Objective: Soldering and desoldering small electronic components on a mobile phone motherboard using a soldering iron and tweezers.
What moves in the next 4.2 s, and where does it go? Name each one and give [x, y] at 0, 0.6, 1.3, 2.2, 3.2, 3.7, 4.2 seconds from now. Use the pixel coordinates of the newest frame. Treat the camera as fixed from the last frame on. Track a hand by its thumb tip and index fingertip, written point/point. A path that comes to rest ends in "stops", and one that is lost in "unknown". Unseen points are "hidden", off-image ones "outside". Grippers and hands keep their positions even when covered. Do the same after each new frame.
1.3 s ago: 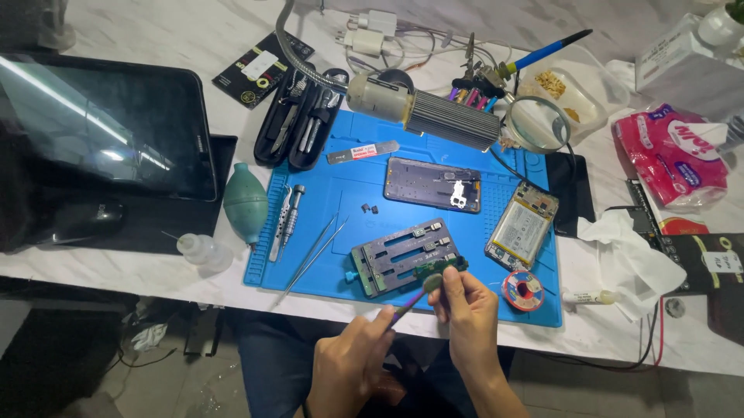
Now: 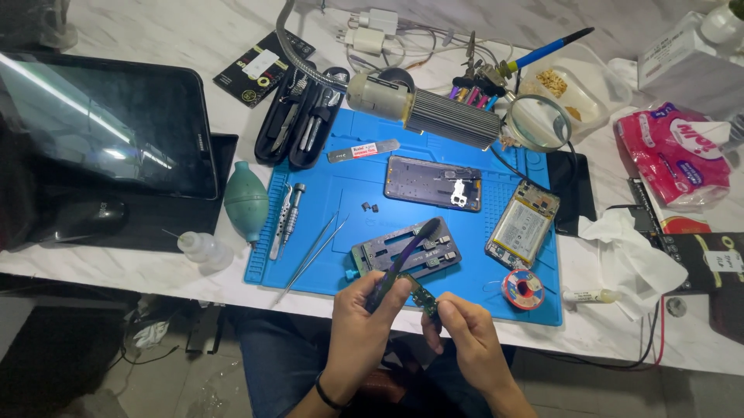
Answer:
purple and black toothbrush: [402, 259] [380, 316] [386, 292] [392, 296] [413, 318] [417, 311] [418, 285]
small green phone circuit board: [423, 300] [439, 281] [434, 292] [439, 296] [443, 288] hidden hidden
left hand: [408, 281]/[406, 301] [361, 342]/[358, 322] [369, 315]/[365, 296] [372, 320]/[369, 302] [378, 337]/[377, 316] [403, 330]/[401, 306] [411, 305]/[406, 298]
right hand: [441, 301]/[425, 331] [456, 287]/[436, 313] [456, 299]/[448, 333] [458, 299]/[450, 333] [465, 291]/[455, 326] unknown

